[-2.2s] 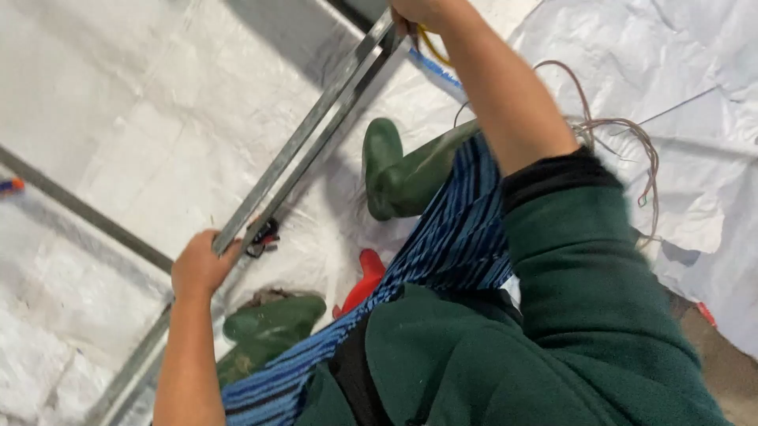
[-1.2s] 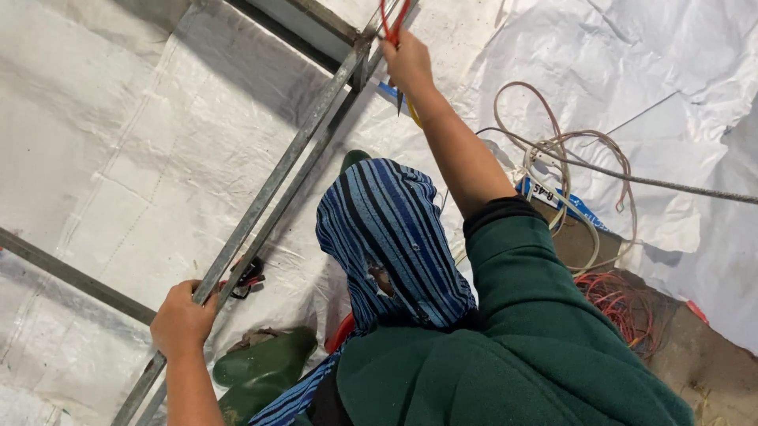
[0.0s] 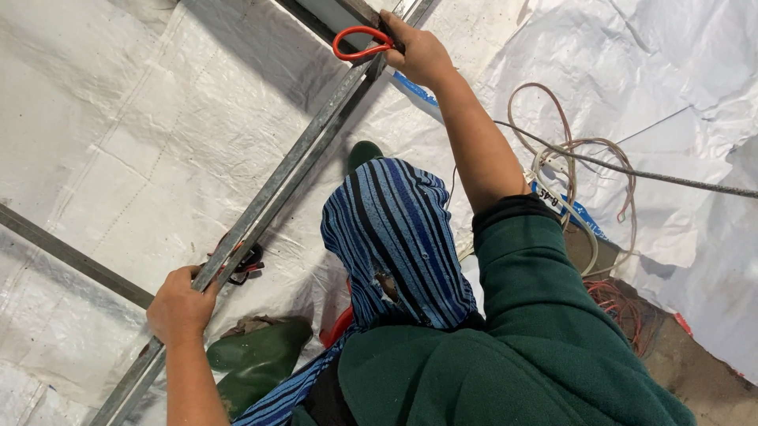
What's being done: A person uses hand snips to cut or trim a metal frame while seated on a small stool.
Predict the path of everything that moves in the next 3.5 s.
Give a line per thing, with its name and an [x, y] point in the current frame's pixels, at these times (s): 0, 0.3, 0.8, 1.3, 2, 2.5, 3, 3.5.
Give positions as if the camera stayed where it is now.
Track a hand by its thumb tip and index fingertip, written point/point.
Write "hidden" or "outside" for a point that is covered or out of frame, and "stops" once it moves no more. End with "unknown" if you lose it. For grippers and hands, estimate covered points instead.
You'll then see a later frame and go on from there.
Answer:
red- and yellow-handled scissors held together: [386, 45] [401, 51] [395, 46] [392, 44] [395, 49] [384, 36] [388, 25] [355, 22]
right hand: [391, 54]/[383, 11] [388, 47]/[382, 11] [391, 57]/[382, 15] [393, 55]/[384, 16] [388, 54]/[386, 9] [387, 43]/[383, 8] [395, 29]/[396, 23] [360, 31]/[360, 21]

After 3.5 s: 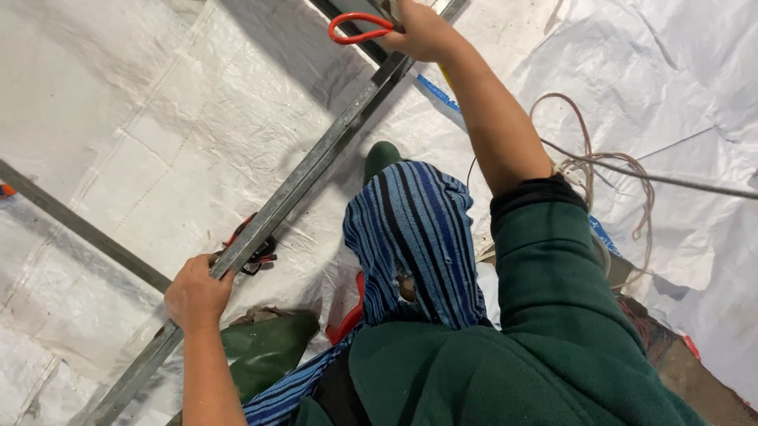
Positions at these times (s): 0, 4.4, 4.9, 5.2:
red- and yellow-handled scissors held together: [386, 26] [306, 186] [303, 189] [294, 201]
gray metal tube frame: [302, 172] [181, 252] stops
right hand: [391, 36]/[391, 26] [288, 166]/[288, 160] [285, 168]/[285, 157] [275, 177]/[279, 179]

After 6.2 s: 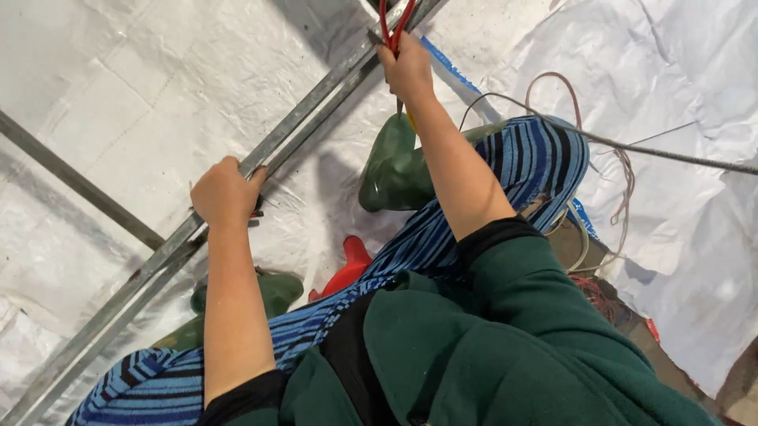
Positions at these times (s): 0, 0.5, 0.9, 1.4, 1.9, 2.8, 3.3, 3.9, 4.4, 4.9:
red- and yellow-handled scissors held together: [396, 57] [378, 75] [353, 101] [331, 129] [284, 160] [257, 201] [251, 199] [256, 184] [262, 181] [346, 168]
gray metal tube frame: [296, 116] [285, 128] [271, 140] [276, 139] [270, 145] [253, 161] [245, 166] [258, 158] stops
left hand: [264, 167]/[238, 185] [277, 153]/[239, 180] [278, 152]/[241, 178] [275, 156]/[240, 173] [251, 166]/[240, 168] [222, 197]/[200, 202] [219, 201]/[186, 192] outside [92, 293]/outside [185, 133]/[170, 144]
right hand: [384, 41]/[386, 43] [363, 67]/[372, 74] [338, 95]/[345, 104] [312, 123]/[322, 129] [272, 166]/[276, 168] [243, 201]/[247, 199] [238, 201]/[243, 199] [241, 187]/[249, 187] [249, 185]/[253, 181] [338, 152]/[340, 153]

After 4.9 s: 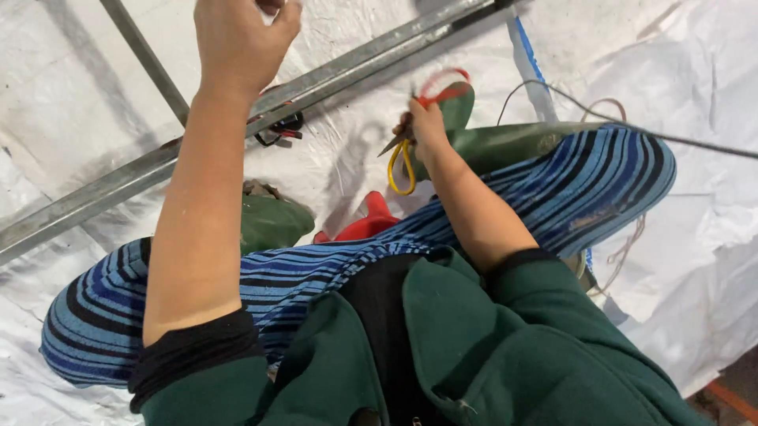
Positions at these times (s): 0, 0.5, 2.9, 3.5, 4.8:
red- and yellow-handled scissors held together: [412, 123] [386, 83] outside outside outside
gray metal tube frame: [310, 80] [310, 80] outside outside outside
left hand: [292, 16]/[275, 21] [273, 54]/[265, 71] unknown
right hand: [410, 103]/[411, 106] [373, 80]/[378, 81] outside outside outside

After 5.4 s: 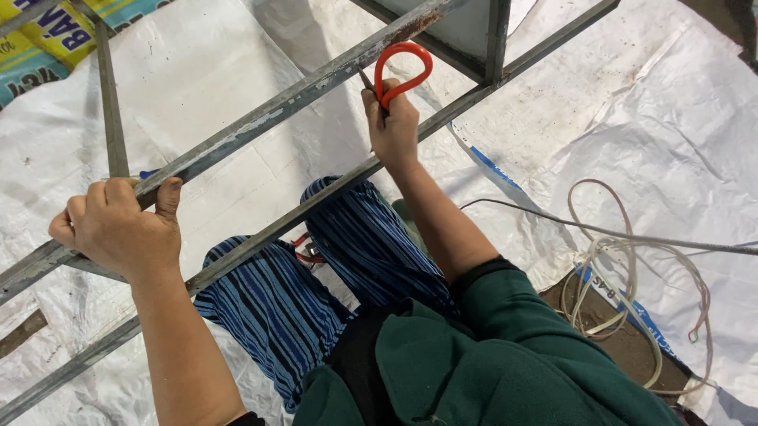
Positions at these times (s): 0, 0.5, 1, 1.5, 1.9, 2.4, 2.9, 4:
red- and yellow-handled scissors held together: [386, 95] [391, 92] [389, 88] [391, 96] [363, 106] [359, 109] [370, 101] [402, 80]
right hand: [368, 94]/[374, 100] [376, 87]/[380, 88] [371, 85]/[377, 92] [365, 94]/[364, 95] [351, 107]/[350, 108] [355, 113]/[349, 114] [363, 106]/[359, 105] [376, 89]/[378, 101]

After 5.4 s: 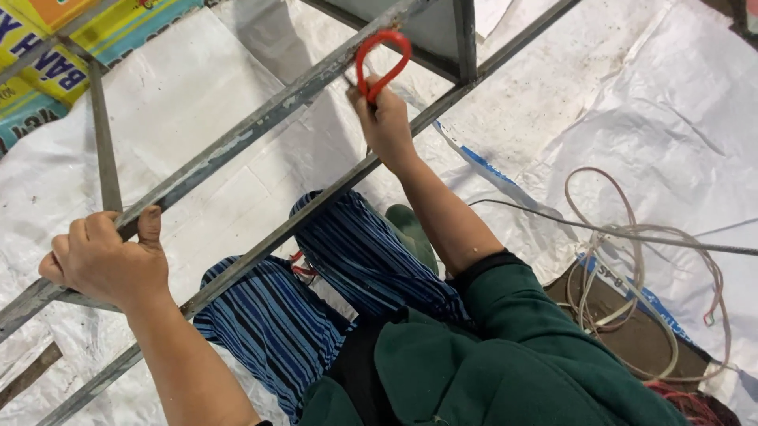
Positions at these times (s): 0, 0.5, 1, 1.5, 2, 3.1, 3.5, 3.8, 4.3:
red- and yellow-handled scissors held together: [372, 92] [374, 86] [375, 95] [391, 84] [371, 93] [375, 92] [368, 91] [351, 97] [329, 122]
right hand: [357, 90]/[365, 101] [353, 85]/[359, 93] [359, 87]/[361, 95] [369, 79]/[363, 79] [347, 92]/[354, 105] [348, 90]/[350, 99] [349, 87]/[360, 101] [331, 106]/[331, 111] [329, 123]/[336, 93]

